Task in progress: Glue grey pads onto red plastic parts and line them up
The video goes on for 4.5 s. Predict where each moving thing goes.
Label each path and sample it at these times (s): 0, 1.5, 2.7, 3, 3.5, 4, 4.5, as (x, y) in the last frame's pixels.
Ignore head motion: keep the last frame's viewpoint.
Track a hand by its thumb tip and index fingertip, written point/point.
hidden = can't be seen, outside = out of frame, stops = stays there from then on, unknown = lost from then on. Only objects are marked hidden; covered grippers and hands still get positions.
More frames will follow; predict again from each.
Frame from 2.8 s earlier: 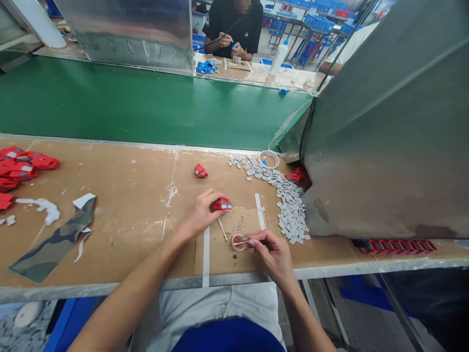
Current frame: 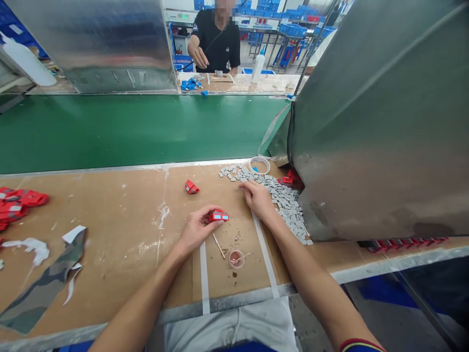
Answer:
red plastic part: (217, 216) (224, 222) (220, 228) (222, 230) (224, 229) (220, 222) (226, 212)
small grey pad: hidden (230, 216) (225, 224) (225, 226) (227, 225) (224, 219) (229, 210)
left hand: (224, 221)/(222, 212) (227, 226)/(226, 220) (216, 227)/(224, 221) (215, 228)/(226, 223) (217, 227)/(229, 221) (214, 223)/(223, 216) (219, 220)/(221, 214)
right hand: (243, 189)/(238, 191) (231, 219)/(231, 225) (225, 225)/(224, 227) (226, 230)/(229, 231) (228, 227)/(229, 229) (227, 229)/(223, 219) (226, 219)/(222, 206)

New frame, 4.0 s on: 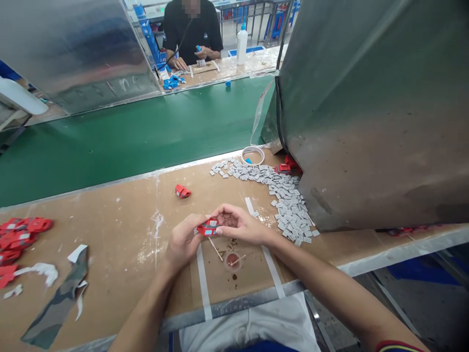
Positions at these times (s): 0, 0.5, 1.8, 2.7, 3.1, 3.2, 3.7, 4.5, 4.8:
red plastic part: (209, 227) (215, 215) (209, 214) (220, 222) (407, 262) (408, 250) (418, 227) hidden hidden
red plastic part: (182, 191) (182, 191) (182, 191) (182, 191) (182, 197) (180, 199) (172, 205) (209, 221) (210, 220)
small grey pad: (213, 223) (217, 213) hidden hidden hidden hidden hidden hidden hidden
left hand: (204, 229)/(212, 220) (209, 225)/(210, 218) (212, 224)/(206, 211) (189, 210)/(183, 188) (186, 198)/(186, 190) (185, 200)/(184, 193) (166, 197)/(169, 197) (214, 228)/(215, 216) (215, 228)/(215, 215)
right hand: (214, 235)/(213, 223) (214, 224)/(211, 209) (213, 220)/(213, 210) (228, 225)/(231, 231) (421, 269)/(410, 269) (418, 254)/(411, 256) (418, 226)/(411, 224) (237, 262)/(232, 267) (236, 262)/(236, 266)

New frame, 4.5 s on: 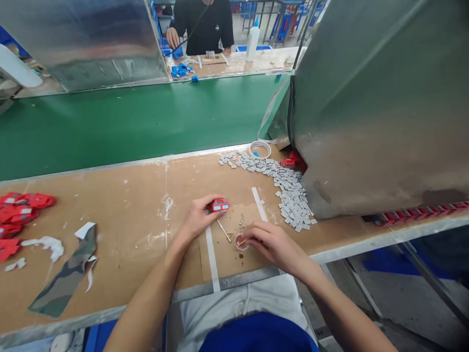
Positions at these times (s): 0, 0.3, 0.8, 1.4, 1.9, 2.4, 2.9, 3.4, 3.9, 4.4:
thin wooden glue stick: (245, 241) (245, 241) (238, 195) (229, 196) (229, 196) (251, 238) (245, 241) stops
small grey pad: hidden hidden hidden hidden hidden hidden (251, 168) (252, 173) (235, 190) (234, 194)
right hand: (248, 239)/(243, 244) (248, 239)/(247, 243) (243, 191)/(244, 195) (229, 193)/(231, 197) (228, 195)/(230, 199) (253, 232)/(255, 237) (253, 173)/(250, 173) (254, 176)/(254, 176) (235, 191)/(234, 189) (232, 194)/(230, 194)

